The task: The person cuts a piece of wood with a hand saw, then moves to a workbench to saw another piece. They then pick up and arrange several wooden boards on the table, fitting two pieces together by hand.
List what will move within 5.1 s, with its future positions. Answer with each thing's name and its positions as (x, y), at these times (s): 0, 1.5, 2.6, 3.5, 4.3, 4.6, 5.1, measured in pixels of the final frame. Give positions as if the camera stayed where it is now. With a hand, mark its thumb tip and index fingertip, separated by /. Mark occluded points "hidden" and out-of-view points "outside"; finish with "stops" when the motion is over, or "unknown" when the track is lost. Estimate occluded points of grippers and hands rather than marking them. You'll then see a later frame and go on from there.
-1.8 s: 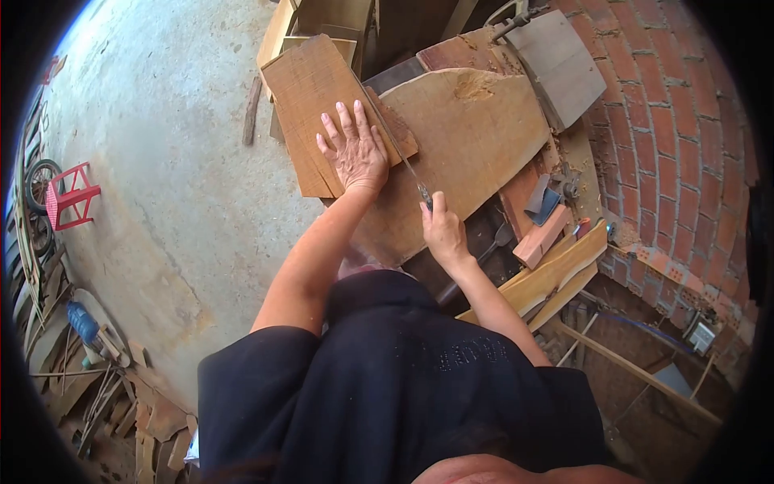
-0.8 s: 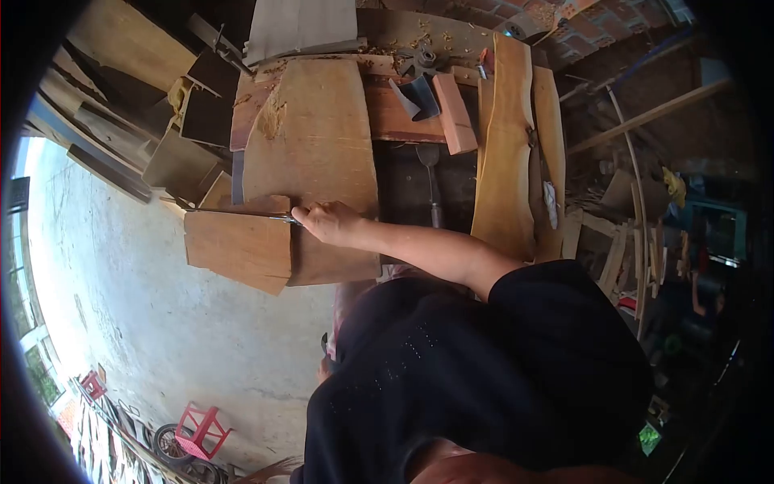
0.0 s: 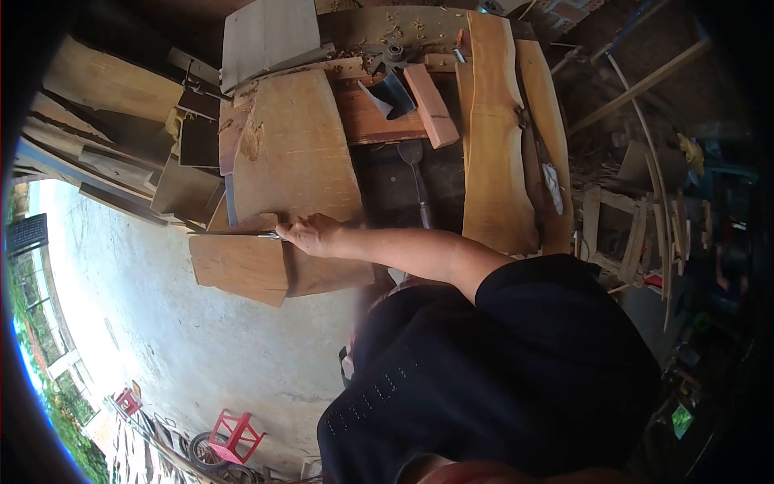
curved hand saw: (237, 234) (237, 237) (259, 238) (273, 235) stops
left hand: (335, 370)/(332, 360) (333, 411)/(337, 395) (242, 236)/(223, 243) unknown
right hand: (295, 236)/(292, 232) (295, 234)/(291, 229) (309, 243)/(312, 232) stops

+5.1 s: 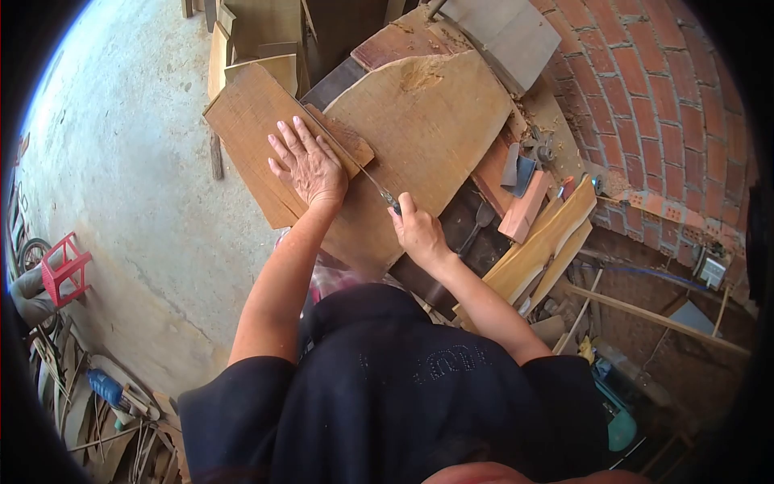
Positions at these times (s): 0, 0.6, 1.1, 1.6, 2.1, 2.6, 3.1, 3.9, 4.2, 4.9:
curved hand saw: (358, 166) (302, 112) (314, 109) (322, 119) (310, 94) (332, 119) (349, 144) (344, 132) (323, 106) (346, 132)
short brown wooden board: (277, 138) (277, 138) (281, 141) (288, 151) (269, 120) (276, 124) (279, 124) (275, 126) (273, 125) (269, 122)
wide rounded wooden slab: (411, 143) (411, 143) (411, 143) (404, 130) (391, 122) stops
left hand: (320, 138)/(295, 120) (344, 180)/(323, 149) (356, 200)/(331, 167) (389, 264)/(389, 217) (340, 187)/(339, 170) (316, 131)/(288, 112) (317, 131)/(292, 112) (313, 128)/(288, 109) stops
right hand: (390, 210)/(403, 205) (348, 157)/(357, 151) (359, 165)/(368, 161) (365, 175)/(374, 170) (343, 148)/(354, 145) (375, 186)/(387, 182) (388, 203)/(400, 198) (386, 198)/(397, 192) (368, 176)/(380, 170) (378, 183)/(390, 177)

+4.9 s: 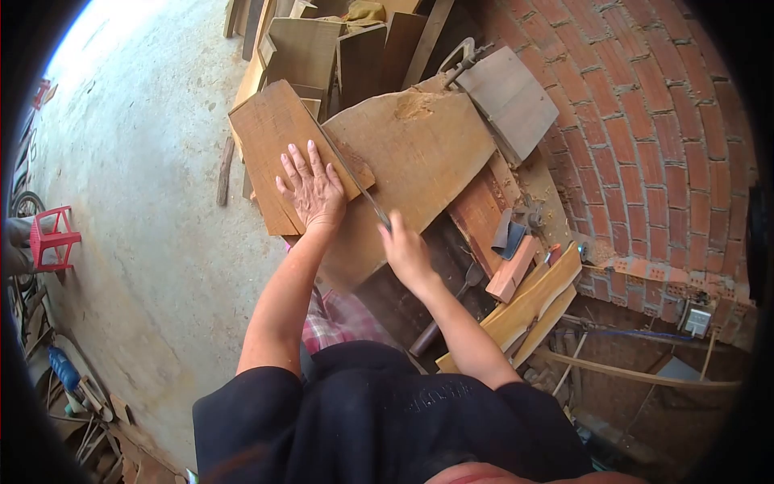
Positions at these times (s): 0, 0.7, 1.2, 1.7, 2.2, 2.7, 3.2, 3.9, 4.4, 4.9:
curved hand saw: (356, 180) (337, 168) (291, 201) (400, 150) (402, 160) (402, 160) (404, 164) (405, 163) (405, 161) (334, 188)
short brown wooden board: (293, 152) (297, 161) (289, 173) (217, 220) (201, 233) (254, 183) (312, 206) (321, 216) stops
left hand: (329, 166)/(309, 144) (335, 183)/(314, 156) (254, 172)/(245, 179) (183, 220)/(201, 217) (175, 236)/(190, 230) (214, 163)/(231, 166) (270, 186)/(279, 198) (279, 230)/(274, 226) (269, 167)/(269, 162) (254, 208)/(254, 211)
right hand: (381, 227)/(393, 223) (367, 215)/(377, 213) (340, 250)/(349, 245) (423, 204)/(438, 202) (267, 167)/(290, 133) (325, 185)/(317, 185) (432, 266)/(435, 262) (426, 272)/(436, 266) (425, 237)/(442, 241) (373, 258)/(392, 263)

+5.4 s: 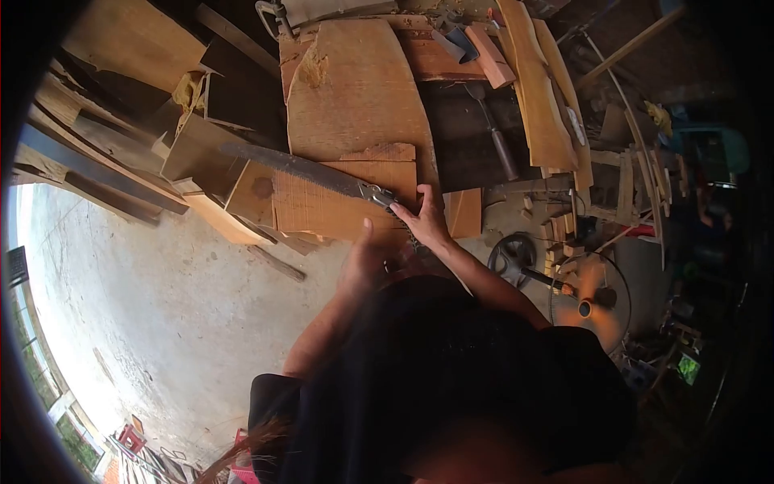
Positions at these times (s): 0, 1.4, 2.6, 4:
curved hand saw: (334, 180) (302, 410) (311, 412) hidden
short brown wooden board: (343, 200) (293, 386) (301, 406) hidden
left hand: (369, 224)/(401, 239) (301, 411)/(308, 409) (347, 400)/(356, 398) (449, 483)/(469, 463)
right hand: (391, 212)/(414, 191) (384, 361)/(389, 351) (344, 396)/(340, 381) (417, 291)/(422, 281)

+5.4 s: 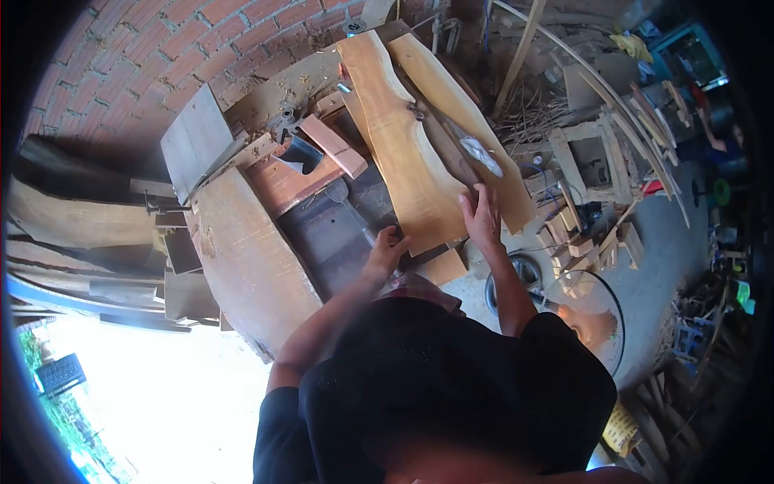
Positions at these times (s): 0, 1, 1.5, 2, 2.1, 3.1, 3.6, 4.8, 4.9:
wavy-edged yellow plank with knot: (399, 139) (318, 179) (242, 279) (237, 257) (238, 249) (234, 282) (224, 287) (209, 332) (211, 331)
left hand: (409, 240)/(400, 231) (472, 297)/(465, 245) (281, 262)/(252, 237) (260, 277)/(248, 259) (266, 281)/(254, 265) (267, 349)/(271, 350) (261, 344)/(265, 346) stops
right hand: (464, 196)/(476, 188) (437, 234)/(439, 240) (380, 278)/(382, 285) (337, 272)/(349, 277) (331, 272)/(343, 276) (340, 298)/(349, 283) (328, 292)/(336, 276) (298, 306)/(303, 317) (298, 302)/(302, 314)

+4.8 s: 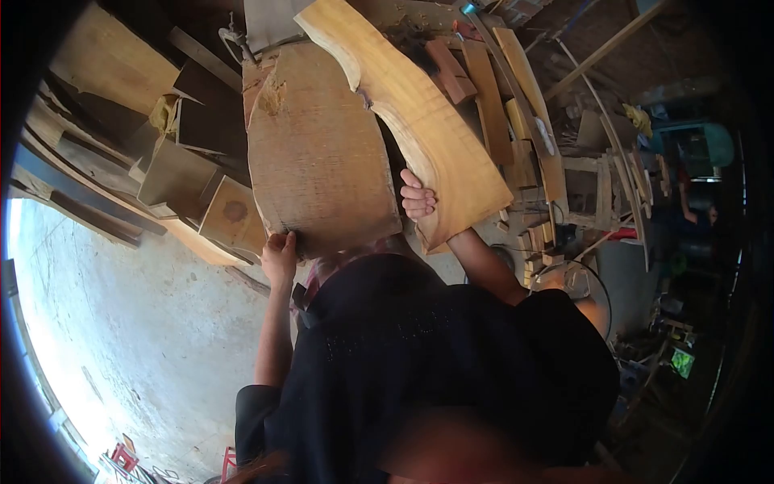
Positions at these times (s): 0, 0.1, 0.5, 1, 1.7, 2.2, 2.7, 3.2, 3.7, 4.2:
wavy-edged yellow plank with knot: (409, 115) (415, 114) (403, 93) (379, 89) (349, 103) (353, 109) (354, 103) (360, 105) (356, 102) (366, 103)
left hand: (292, 234)/(289, 242) (292, 233)/(288, 241) (319, 213)/(315, 210) (391, 137)/(383, 119) (339, 158)/(327, 147) (347, 163)/(329, 148) (362, 167)/(333, 154) (374, 168)/(344, 159) (367, 166)/(342, 157) (374, 166)/(348, 157)
right hand: (422, 172)/(425, 186) (425, 168)/(427, 182) (439, 150)/(420, 172) (409, 155)/(399, 153) (395, 150)/(398, 155) (500, 163)/(502, 162) (553, 162)/(568, 160) (548, 161)/(559, 159) (549, 157)/(564, 153) (574, 151)/(579, 147)

